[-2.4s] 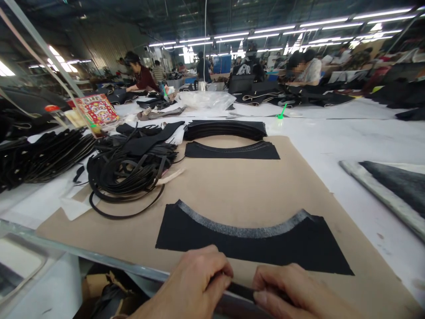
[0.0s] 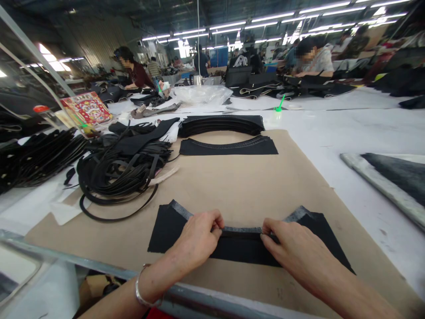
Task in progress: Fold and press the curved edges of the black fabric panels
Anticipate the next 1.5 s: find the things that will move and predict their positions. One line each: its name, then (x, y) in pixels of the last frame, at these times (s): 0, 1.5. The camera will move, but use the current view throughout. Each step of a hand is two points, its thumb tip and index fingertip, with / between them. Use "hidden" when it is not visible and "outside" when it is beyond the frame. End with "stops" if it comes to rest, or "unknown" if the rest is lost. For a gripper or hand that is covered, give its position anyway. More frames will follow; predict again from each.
left hand: (217, 231)/(223, 231) (207, 234)/(211, 240)

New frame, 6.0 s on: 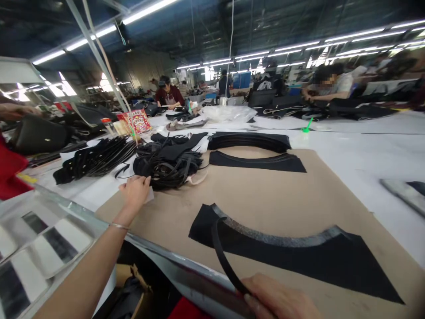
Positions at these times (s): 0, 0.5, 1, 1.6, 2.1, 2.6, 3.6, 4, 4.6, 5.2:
narrow black strip: hidden (266, 245) (286, 259) (296, 270) (281, 251) (274, 243) (272, 258) (280, 248) (277, 244) (272, 244)
left hand: (150, 179)/(150, 185) (223, 240)/(230, 233) (218, 215)/(223, 211) (269, 255)/(275, 266) (265, 242)/(267, 244) (260, 235)/(261, 238) (256, 248)/(252, 247) (266, 239)/(260, 242) (264, 238)/(259, 241) (258, 238)/(255, 241)

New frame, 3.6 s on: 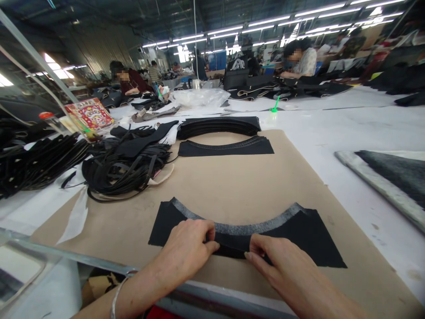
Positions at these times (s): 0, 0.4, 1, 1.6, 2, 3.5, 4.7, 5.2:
narrow black strip: (232, 252) (241, 239) (239, 234) (234, 236) (230, 247) (234, 269) (230, 268) (227, 269)
left hand: (216, 244)/(212, 244) (227, 232)/(222, 236) (226, 230)/(222, 234) (220, 231)/(217, 235) (214, 239)/(210, 244) (211, 250)/(215, 233) (209, 254)/(207, 233) (211, 253)/(209, 261)
right hand: (252, 250)/(258, 266) (260, 236)/(267, 250) (257, 230)/(261, 241) (253, 231)/(256, 242) (248, 240)/(253, 252) (256, 263)/(253, 276) (254, 265)/(254, 275) unknown

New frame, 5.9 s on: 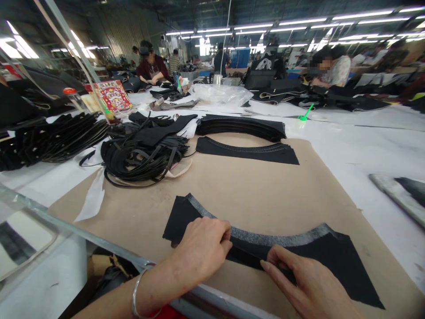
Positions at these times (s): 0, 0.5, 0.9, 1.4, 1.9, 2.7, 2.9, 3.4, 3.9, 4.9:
narrow black strip: (246, 257) (246, 259) (247, 278) (261, 272) (276, 281) (282, 255) (280, 252) (278, 247) (274, 247) (271, 245)
left hand: (226, 243)/(226, 246) (225, 243)/(221, 249) (210, 253)/(206, 266) (220, 257)/(223, 268) (245, 263)/(246, 274) (245, 240)/(245, 247) (244, 238)/(245, 244) (244, 235)/(245, 242) stops

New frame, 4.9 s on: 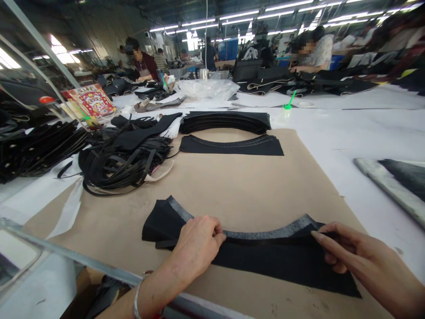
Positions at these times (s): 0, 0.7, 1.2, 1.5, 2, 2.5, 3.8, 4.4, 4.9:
narrow black strip: (249, 243) (239, 241) (237, 240) (234, 240) (234, 241) (233, 242) (237, 240) (235, 240) (232, 238)
black fabric panel with grey curved edge: (242, 253) (231, 253) (229, 252) (229, 251) (230, 252) (231, 253) (237, 252) stops
right hand: (314, 233)/(315, 237) (315, 228)/(315, 233) (313, 225)/(314, 232) (312, 224)/(315, 235) (306, 222)/(313, 232) (306, 221)/(314, 230) (278, 244)/(275, 240) (273, 248)/(256, 240) (255, 256)/(234, 242)

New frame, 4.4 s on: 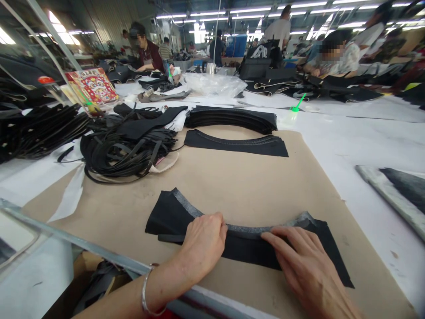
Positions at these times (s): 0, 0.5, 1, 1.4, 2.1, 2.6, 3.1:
left hand: (223, 222)/(221, 231) (223, 223)/(222, 232) (225, 227)/(225, 232) (224, 240)/(228, 234) (193, 219)/(197, 217) (191, 211)/(192, 212) (191, 211)/(190, 208)
right hand: (278, 245)/(260, 236) (260, 251)/(238, 237) (260, 253)/(232, 234) (256, 253)/(232, 234) (260, 255)/(233, 236) (257, 254)/(233, 236) (253, 255)/(228, 237)

